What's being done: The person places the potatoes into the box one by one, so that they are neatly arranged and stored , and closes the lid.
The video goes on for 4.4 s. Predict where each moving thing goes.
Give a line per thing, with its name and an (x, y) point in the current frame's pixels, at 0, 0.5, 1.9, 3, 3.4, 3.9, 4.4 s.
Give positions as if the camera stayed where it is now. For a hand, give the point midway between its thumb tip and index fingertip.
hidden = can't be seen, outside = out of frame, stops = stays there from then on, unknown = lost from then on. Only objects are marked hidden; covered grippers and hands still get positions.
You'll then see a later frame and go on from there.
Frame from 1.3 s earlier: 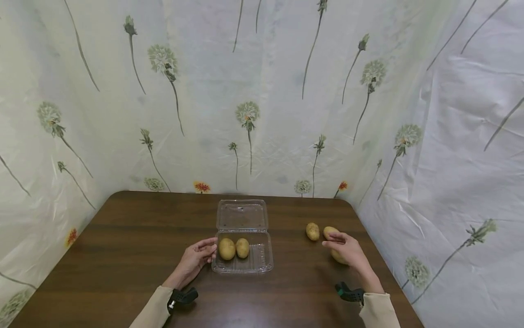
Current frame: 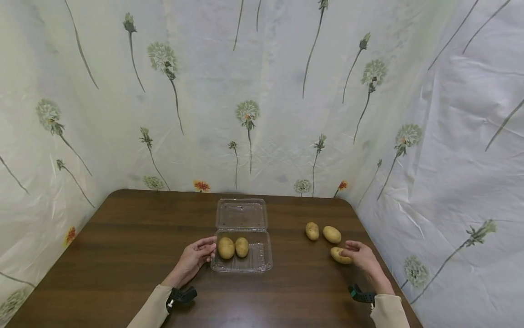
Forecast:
large oblong yellow potato: (341, 255) (341, 255) (341, 252) (322, 236) (311, 230) (297, 226) (280, 224)
right hand: (350, 243) (350, 249) (347, 246) (330, 231) (319, 226) (305, 221) (289, 220)

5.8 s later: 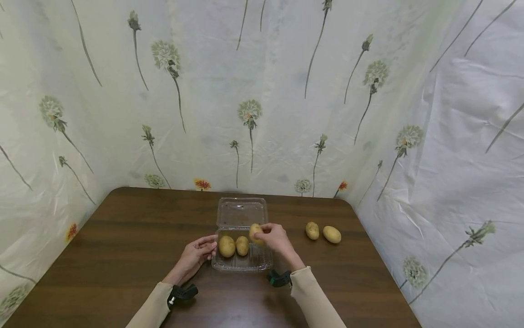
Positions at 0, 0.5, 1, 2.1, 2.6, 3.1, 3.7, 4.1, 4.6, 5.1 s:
large oblong yellow potato: (257, 234) (255, 237) (253, 240) (256, 242) stops

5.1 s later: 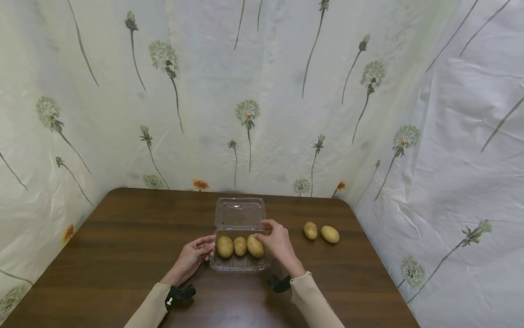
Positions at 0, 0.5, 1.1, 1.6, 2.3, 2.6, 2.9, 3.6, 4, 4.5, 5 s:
right hand: (267, 226) (279, 219) (296, 216) (313, 214) (319, 218) (321, 222) (321, 223) (317, 226) stops

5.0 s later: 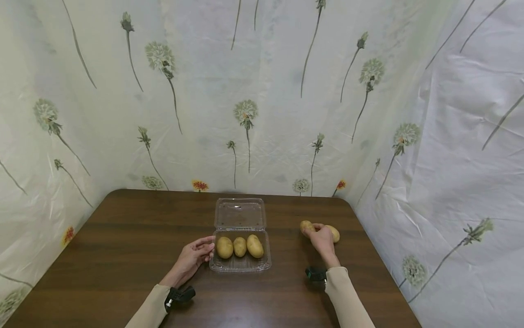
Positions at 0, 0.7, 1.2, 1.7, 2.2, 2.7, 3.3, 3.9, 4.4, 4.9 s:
small mottled yellow potato: (308, 229) (299, 224) (286, 221) (273, 224) (258, 230) (244, 242) (235, 253) (230, 258) stops
right hand: (316, 225) (308, 220) (295, 217) (281, 220) (267, 227) (254, 237) (243, 249) (240, 253) stops

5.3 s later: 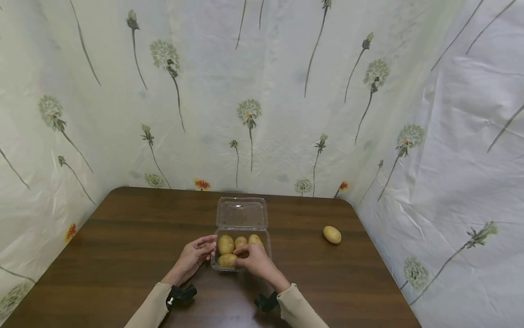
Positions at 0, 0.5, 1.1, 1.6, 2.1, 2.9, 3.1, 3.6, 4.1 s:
right hand: (244, 255) (243, 256) (243, 254) (246, 250) (257, 240) (292, 225) (301, 224) (325, 225) (339, 225)

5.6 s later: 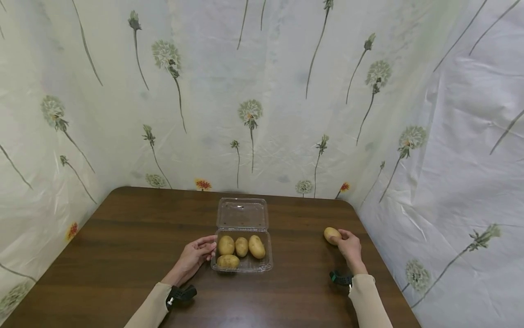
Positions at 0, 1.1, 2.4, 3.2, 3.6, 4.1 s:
smooth oval yellow potato: (332, 236) (332, 237) (309, 229) (287, 231) (273, 236) (261, 243)
right hand: (342, 232) (341, 233) (318, 225) (297, 228) (283, 232) (272, 239)

